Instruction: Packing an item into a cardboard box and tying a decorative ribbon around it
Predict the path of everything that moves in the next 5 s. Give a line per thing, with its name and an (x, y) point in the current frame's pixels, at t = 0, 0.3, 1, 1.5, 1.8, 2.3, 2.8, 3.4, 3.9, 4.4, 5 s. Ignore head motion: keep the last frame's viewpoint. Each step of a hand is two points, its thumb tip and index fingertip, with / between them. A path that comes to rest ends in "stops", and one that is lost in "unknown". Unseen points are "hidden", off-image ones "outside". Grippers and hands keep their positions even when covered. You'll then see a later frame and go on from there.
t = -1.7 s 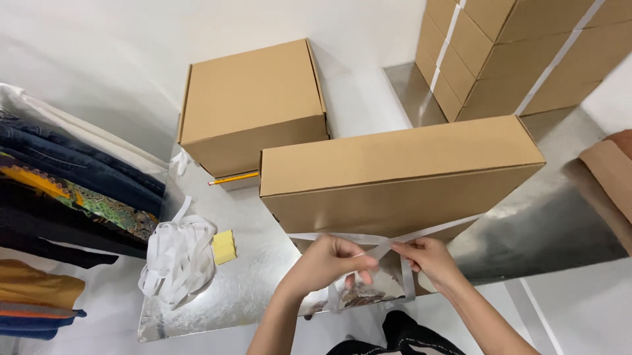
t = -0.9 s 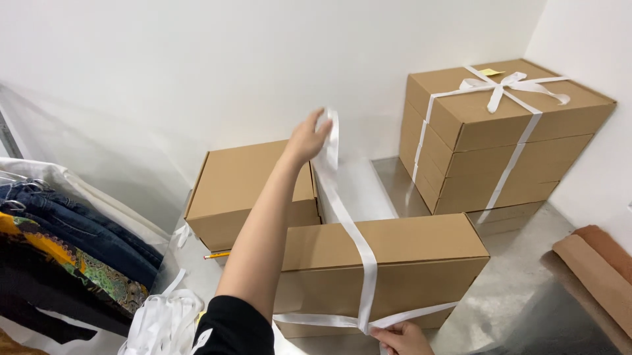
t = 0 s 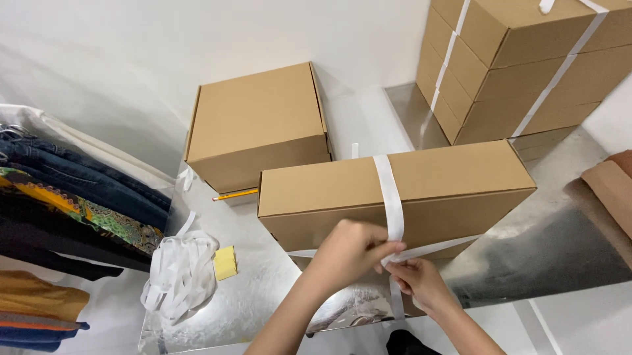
brown cardboard box: (390, 202) (390, 202) (390, 202) (390, 202) (391, 200) (400, 209) (403, 225) (397, 204) (373, 273) (396, 282) (413, 242)
white ribbon strip: (394, 242) (386, 240) (385, 236) (384, 235) (384, 235) (391, 242) (400, 242) (357, 254) (294, 253) (380, 247) (399, 226)
left hand: (402, 246)/(376, 264) (406, 198)/(400, 200) (401, 184)/(369, 185) (390, 171)/(370, 150) (389, 171)/(391, 148) (418, 233)/(398, 163) (413, 265)/(402, 195) (378, 242)/(377, 157) (319, 308)/(359, 212) (379, 295)/(401, 284) (422, 304)/(437, 296)
right hand: (386, 263)/(392, 276) (389, 256)/(396, 264) (377, 259)/(369, 264) (374, 260)/(367, 262) (373, 259)/(365, 261) (371, 265)/(366, 266) (375, 273)/(375, 285) (391, 282)/(388, 294) (407, 211)/(405, 207) (403, 130)/(399, 128) (451, 141)/(454, 135)

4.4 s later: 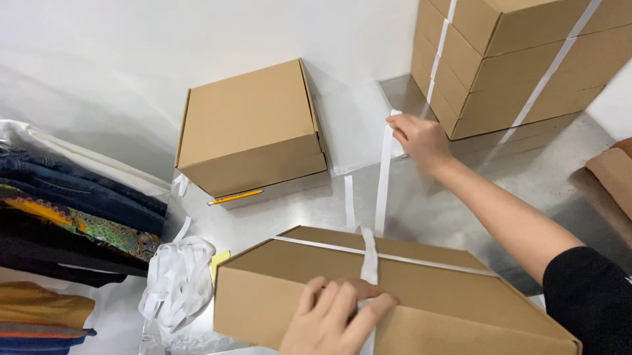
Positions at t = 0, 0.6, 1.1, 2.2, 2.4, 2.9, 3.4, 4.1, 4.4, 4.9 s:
brown cardboard box: (385, 291) (408, 243) (393, 236) (402, 237) stops
white ribbon strip: (370, 252) (390, 229) (391, 226) (402, 228) (402, 226) (402, 223) (397, 225) (403, 226) stops
left hand: (362, 310)/(387, 296) (418, 308)/(433, 299) (408, 282)/(412, 273) (408, 285)/(399, 247) (409, 273)/(401, 236) (410, 259)/(392, 232) stops
right hand: (394, 127)/(391, 124) (439, 140)/(441, 133) (469, 281)/(466, 267) (438, 345)/(439, 331) (439, 323)/(434, 330) (405, 192)/(406, 186) (370, 147)/(366, 145) (395, 174)/(384, 167) (399, 175)/(383, 166) (392, 171)/(383, 169)

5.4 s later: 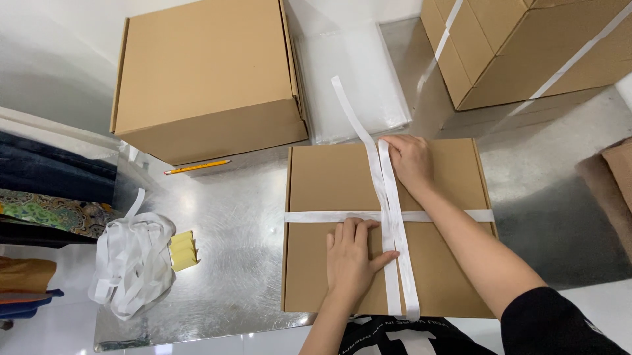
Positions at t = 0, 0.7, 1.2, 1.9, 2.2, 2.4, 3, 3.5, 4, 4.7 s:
white ribbon strip: (390, 216) (389, 216) (392, 216) (387, 226) (382, 226) (375, 223) (374, 215) stops
left hand: (396, 254)/(374, 226) (389, 247)/(375, 227) (393, 248)/(373, 237) (388, 247)/(374, 236) (384, 246)/(378, 233) (375, 246)/(380, 240) (373, 242)/(378, 235) (367, 242)/(382, 213) (374, 233)/(381, 204) (379, 233)/(377, 208)
right hand: (389, 144)/(380, 140) (399, 141)/(384, 133) (398, 244)/(390, 246) (473, 275)/(465, 218) (442, 164)/(428, 147) (411, 126)/(399, 122) (390, 114)/(381, 115) (376, 112)/(366, 116) (382, 161)/(379, 152) (383, 194)/(386, 193)

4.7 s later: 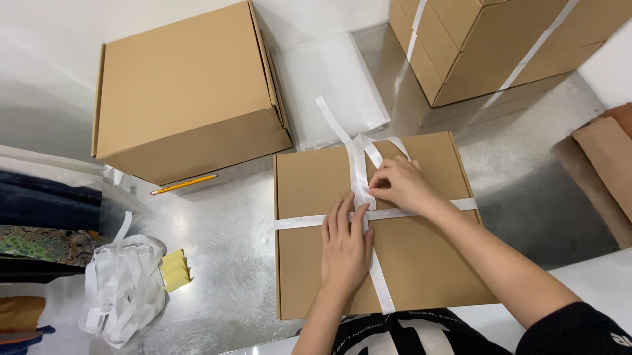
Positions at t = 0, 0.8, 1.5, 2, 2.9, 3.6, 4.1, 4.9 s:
white ribbon strip: (364, 209) (360, 210) (360, 213) (364, 217) (361, 216) (373, 238) (400, 269) (404, 293)
left hand: (370, 231)/(365, 206) (366, 229)/(365, 219) (368, 231)/(369, 225) (367, 232)/(366, 230) (367, 232)/(363, 232) (422, 324)/(423, 314) outside outside
right hand: (371, 192)/(374, 192) (370, 191)/(374, 193) (378, 233)/(378, 224) (381, 222)/(382, 219) (373, 227)/(367, 221) (437, 302)/(431, 287) outside outside

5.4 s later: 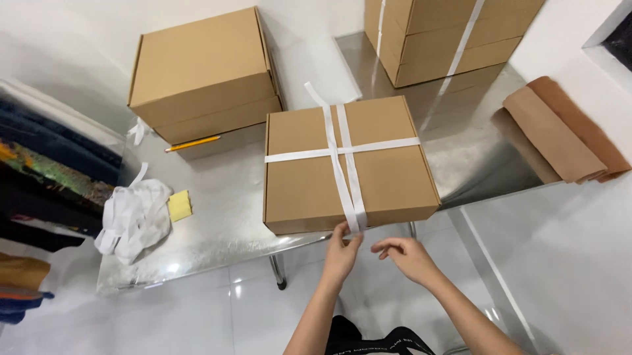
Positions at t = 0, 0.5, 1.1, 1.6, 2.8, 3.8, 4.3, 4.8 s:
white ribbon strip: (341, 152) (333, 144) (329, 145) (321, 149) (339, 147) (337, 146) (336, 145) (346, 148)
left hand: (360, 235)/(350, 223) (346, 208)/(359, 214) (325, 180)/(318, 174) (323, 191)/(303, 163) (315, 178)/(327, 167) (332, 103)/(327, 104) (334, 95)/(330, 103) (344, 142)/(336, 143)
right hand: (391, 250)/(371, 247) (348, 166)/(339, 162) (336, 192)/(329, 197) (324, 146)/(320, 144) (333, 166)/(324, 171) (333, 135)/(335, 133) (330, 102)/(333, 98) (335, 122)/(339, 126)

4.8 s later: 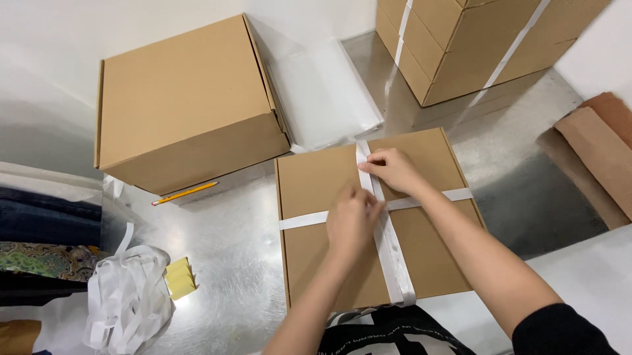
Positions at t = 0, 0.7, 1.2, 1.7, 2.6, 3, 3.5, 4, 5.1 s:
left hand: (382, 206)/(370, 206) (400, 226)/(396, 232) (403, 223)/(397, 232) (396, 227)/(395, 238) (347, 216)/(346, 209) (346, 226)/(367, 219) (342, 225)/(366, 206) (351, 225)/(368, 213) (352, 204)/(324, 219)
right hand: (362, 168)/(365, 171) (361, 169)/(362, 166) (363, 165)/(364, 164) (360, 159)/(361, 158) (428, 217)/(425, 229) (445, 224)/(440, 235) (536, 296)/(534, 316) (405, 231)/(411, 222) (433, 208)/(421, 214)

